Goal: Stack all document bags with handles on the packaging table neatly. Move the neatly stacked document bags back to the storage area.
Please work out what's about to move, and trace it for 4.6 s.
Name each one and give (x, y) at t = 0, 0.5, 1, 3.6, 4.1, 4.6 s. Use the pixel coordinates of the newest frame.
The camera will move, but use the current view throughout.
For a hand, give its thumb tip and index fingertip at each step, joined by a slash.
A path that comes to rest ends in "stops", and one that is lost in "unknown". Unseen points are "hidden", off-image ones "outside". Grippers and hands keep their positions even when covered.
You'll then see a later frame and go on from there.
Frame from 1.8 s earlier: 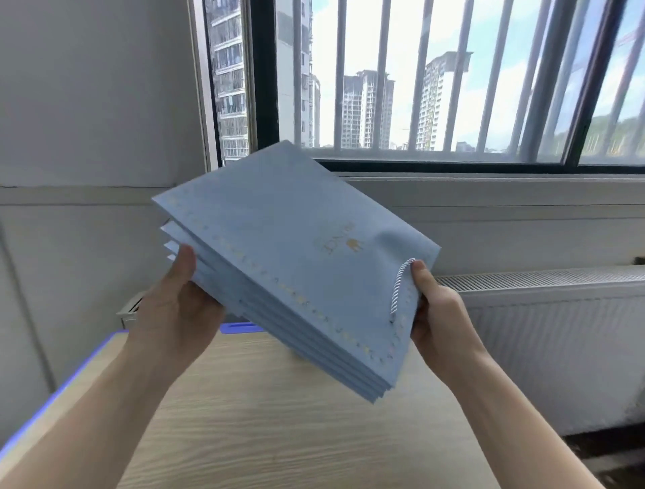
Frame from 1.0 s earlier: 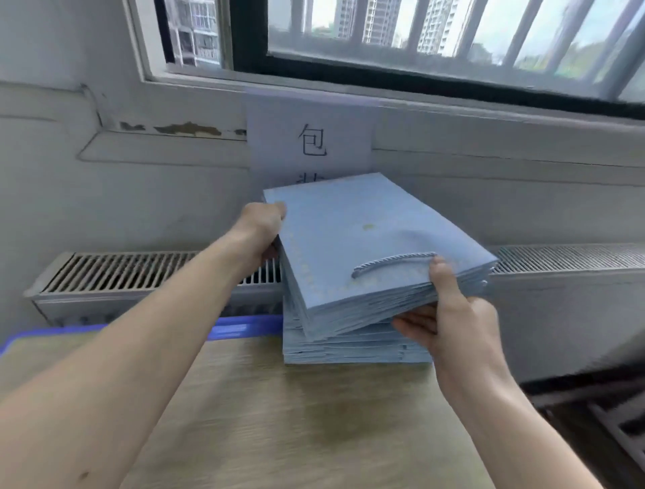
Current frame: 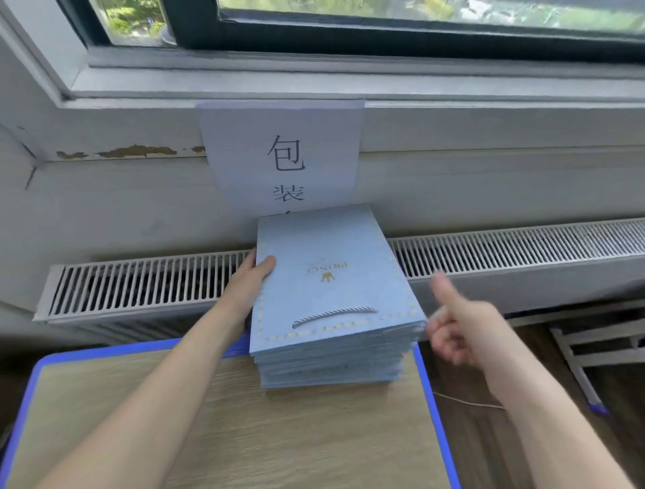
stack of light blue paper bags with rope handles: (333, 280) (332, 285) (258, 459) hidden outside hidden
left hand: (274, 259)/(275, 249) (287, 260)/(301, 275) outside unknown
right hand: (424, 271)/(422, 330) (375, 281)/(362, 297) (299, 393)/(297, 382) unknown

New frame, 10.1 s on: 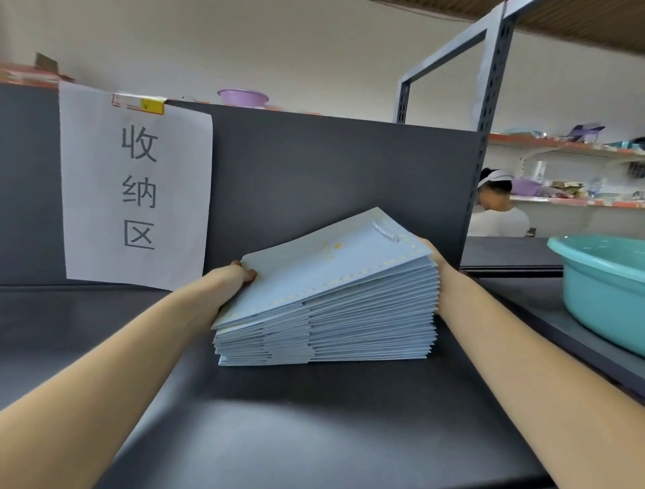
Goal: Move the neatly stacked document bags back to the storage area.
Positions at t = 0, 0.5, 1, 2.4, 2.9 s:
left hand: (255, 275)/(250, 267) (231, 270)/(235, 298) (210, 287)/(235, 324) (237, 270)/(253, 283) (230, 270)/(237, 282)
right hand: (397, 234)/(381, 254) (451, 251)/(397, 255) (451, 256)/(406, 293) (401, 219)/(366, 240) (434, 226)/(386, 240)

